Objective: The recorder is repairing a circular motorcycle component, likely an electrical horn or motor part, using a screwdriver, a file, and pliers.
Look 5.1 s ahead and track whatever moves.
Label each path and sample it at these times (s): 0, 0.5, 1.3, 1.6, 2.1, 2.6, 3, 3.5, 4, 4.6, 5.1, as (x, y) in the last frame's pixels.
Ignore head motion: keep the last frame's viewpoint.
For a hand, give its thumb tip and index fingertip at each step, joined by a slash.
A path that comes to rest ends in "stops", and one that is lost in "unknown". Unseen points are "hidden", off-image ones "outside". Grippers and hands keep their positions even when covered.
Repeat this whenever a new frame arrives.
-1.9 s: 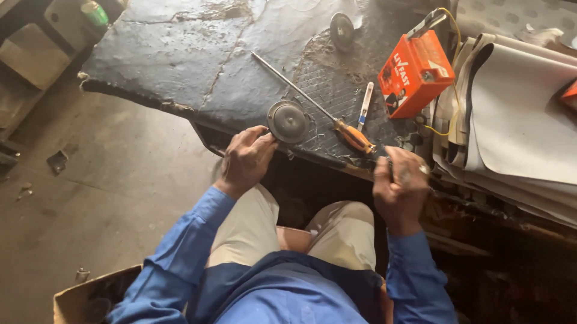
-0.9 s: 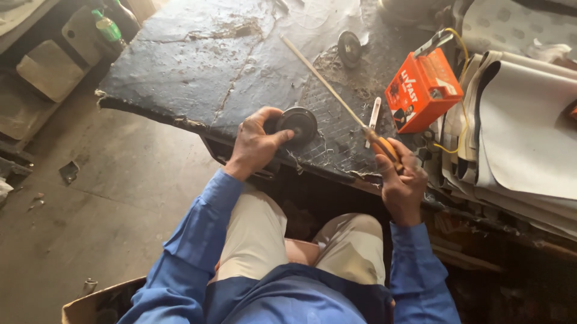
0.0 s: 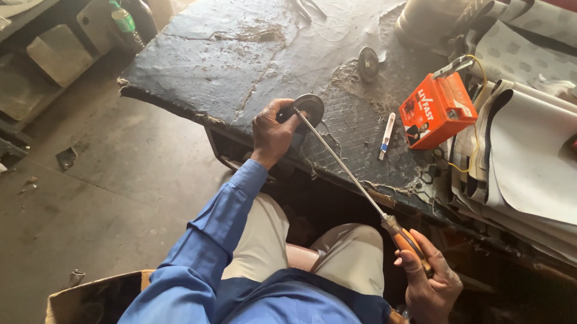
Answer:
round black metal horn with bracket: (306, 111) (301, 103) (250, 139) (237, 179) (233, 189) (238, 191) (248, 180) (294, 134) (294, 122) stops
long orange-handled screwdriver: (370, 198) (398, 200) (373, 142) (378, 134) (383, 131) (381, 131) (376, 132) (358, 229) (345, 217) (348, 215) (351, 214)
left hand: (304, 114)/(293, 102) (300, 105)/(282, 83) (227, 135)/(250, 139) (214, 177)/(238, 180) (212, 188)/(230, 191) (214, 189)/(237, 192) (249, 187)/(248, 177) (299, 144)/(300, 121) (303, 130)/(303, 115) (307, 138)/(306, 120) (306, 141)/(306, 119)
right hand: (405, 252)/(415, 233) (450, 257)/(423, 239) (384, 174)/(395, 170) (393, 181)/(400, 172) (400, 183)/(406, 172) (400, 182)/(404, 168) (386, 168)/(398, 162) (370, 277)/(377, 256) (354, 259)/(360, 239) (355, 257)/(363, 237) (360, 258)/(367, 235)

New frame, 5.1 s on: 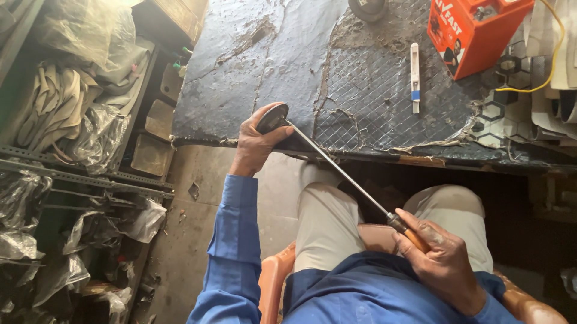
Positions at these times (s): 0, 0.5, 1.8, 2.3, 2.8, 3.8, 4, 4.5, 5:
round black metal horn with bracket: (272, 119) (272, 118) (273, 120) (271, 123) (241, 121) (383, 116) (402, 94) (451, 16) (462, 7)
long orange-handled screwdriver: (366, 193) (363, 195) (363, 196) (370, 194) (356, 146) (386, 113) stops
yellow wire: (561, 40) (561, 40) (561, 40) (561, 40) (561, 40) (561, 40) (561, 40) (539, 14) outside
left hand: (290, 130)/(283, 106) (290, 129)/(283, 106) (289, 131)/(285, 106) (286, 132)/(281, 109) (253, 118)/(249, 111) (353, 121)/(354, 118) (377, 97)/(373, 96) outside/(437, 5) outside/(447, 1)
right hand: (397, 239)/(399, 210) (392, 242)/(395, 213) (388, 243)/(390, 220) (395, 237)/(402, 205) (383, 189)/(387, 162) (405, 132)/(408, 118) (453, 132)/(469, 108) (503, 102)/(504, 96) (511, 64)/(512, 42)

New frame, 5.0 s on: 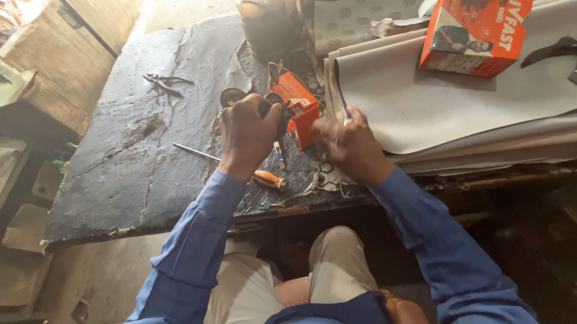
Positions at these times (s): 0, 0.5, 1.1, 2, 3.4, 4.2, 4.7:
round black metal horn with bracket: (277, 113) (276, 107) (278, 107) (279, 108) (164, 202) (189, 193) (162, 188)
long orange-handled screwdriver: (253, 174) (253, 174) (253, 174) (253, 174) (225, 171) (231, 156) (234, 156)
yellow wire: (316, 101) (296, 81) (298, 80) (298, 81) (186, 174) stops
left hand: (279, 105)/(270, 110) (288, 110)/(277, 118) (288, 111)/(280, 119) (289, 111)/(279, 118) (166, 218)/(163, 218) (196, 204)/(170, 185) (162, 191)/(163, 178)
right hand: (317, 140)/(315, 127) (299, 105)/(298, 100) (299, 106)/(300, 104) (302, 103)/(302, 104) (244, 189)/(248, 171) (250, 181)/(262, 172) (251, 179)/(256, 167)

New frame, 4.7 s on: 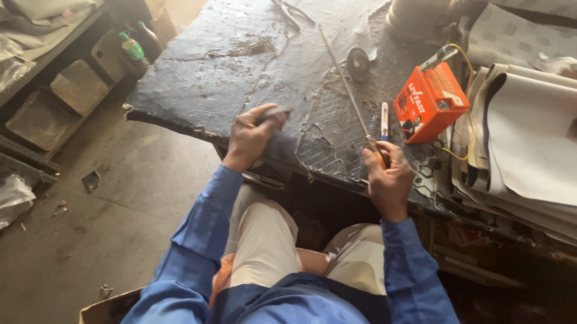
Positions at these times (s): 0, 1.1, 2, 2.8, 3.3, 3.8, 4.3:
round black metal horn with bracket: (275, 114) (305, 130) (306, 135) (311, 140) (312, 143) (316, 142) (312, 134)
long orange-handled screwdriver: (361, 121) (363, 232) (357, 241) (367, 241) (364, 245) (373, 242) (376, 231)
left hand: (279, 117)/(276, 106) (317, 142)/(314, 124) (321, 144)/(316, 126) (323, 152)/(320, 128) (324, 154)/(321, 130) (327, 155)/(325, 132) (317, 151)/(311, 123)
right hand: (367, 151)/(376, 144) (385, 287)/(389, 262) (383, 294)/(381, 269) (401, 291)/(394, 272) (392, 298)/(386, 275) (392, 290)/(398, 262) (397, 276)/(409, 250)

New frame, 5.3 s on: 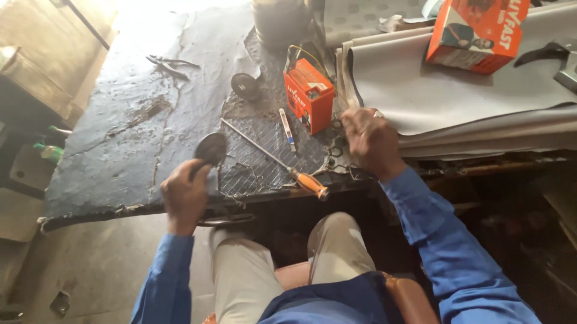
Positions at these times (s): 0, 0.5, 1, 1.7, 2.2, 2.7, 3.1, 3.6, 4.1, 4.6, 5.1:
round black metal horn with bracket: (211, 150) (298, 93) (315, 88) (316, 84) stops
yellow wire: (326, 76) (334, 69) (342, 65) (348, 55) (345, 55) stops
left hand: (206, 167)/(200, 161) (297, 100)/(289, 97) (319, 91)/(309, 93) stops
right hand: (346, 121)/(344, 116) (351, 92)/(348, 92) (353, 89)/(349, 89) (340, 85)/(339, 79) (337, 83)/(337, 81) stops

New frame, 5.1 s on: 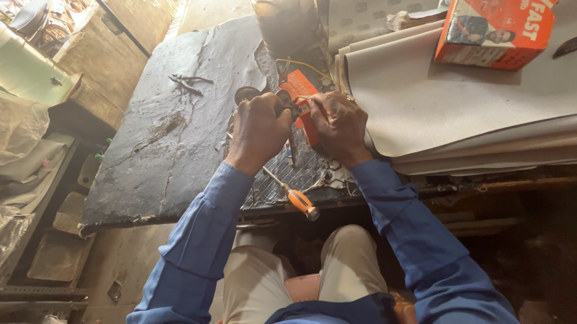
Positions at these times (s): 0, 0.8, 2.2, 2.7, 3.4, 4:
round black metal horn with bracket: (284, 103) (286, 104) (238, 155) stops
long orange-handled screwdriver: (277, 180) (277, 180) (375, 223) (335, 221) stops
yellow wire: (314, 68) (313, 83) (328, 125) stops
left hand: (288, 111)/(281, 112) (288, 112)/(281, 115) (230, 154)/(228, 153) (231, 164)/(229, 161) (229, 162)/(228, 161) (233, 166)/(234, 162)
right hand: (312, 101)/(314, 97) (322, 130)/(323, 123) (427, 266)/(431, 245) (379, 260)/(387, 237) (377, 261)/(384, 239) (380, 260)/(389, 237)

